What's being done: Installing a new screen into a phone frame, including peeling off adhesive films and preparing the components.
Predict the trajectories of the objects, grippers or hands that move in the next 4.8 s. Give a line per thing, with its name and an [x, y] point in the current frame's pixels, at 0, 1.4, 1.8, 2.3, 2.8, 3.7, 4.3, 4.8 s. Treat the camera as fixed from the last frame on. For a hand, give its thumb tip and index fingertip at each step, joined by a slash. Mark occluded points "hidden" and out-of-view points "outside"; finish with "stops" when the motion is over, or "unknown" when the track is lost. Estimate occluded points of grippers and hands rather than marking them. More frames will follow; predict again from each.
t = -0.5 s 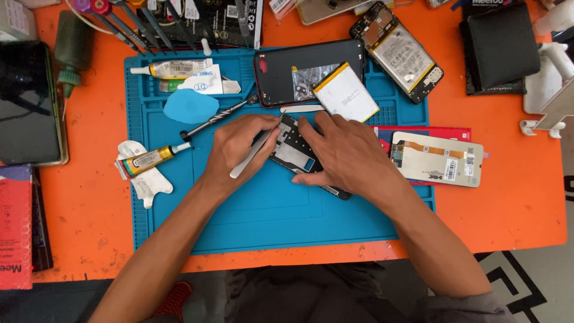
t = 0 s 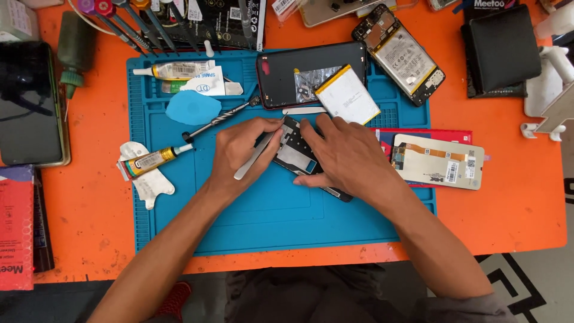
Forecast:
silver metal tweezers: [258, 150] [257, 156] [254, 155] [236, 145] [227, 145] [229, 141] [241, 153] [239, 153]
left hand: [284, 130]/[284, 127] [274, 127]/[276, 133] [275, 128]/[275, 133] [265, 127]/[267, 119] [254, 131]/[260, 131] [263, 130]/[267, 129] [265, 138]/[276, 131] [266, 135]/[270, 137]
right hand: [297, 178]/[303, 125] [296, 178]/[303, 126] [297, 180]/[303, 127] [304, 183]/[299, 133] [307, 184]/[302, 135] stops

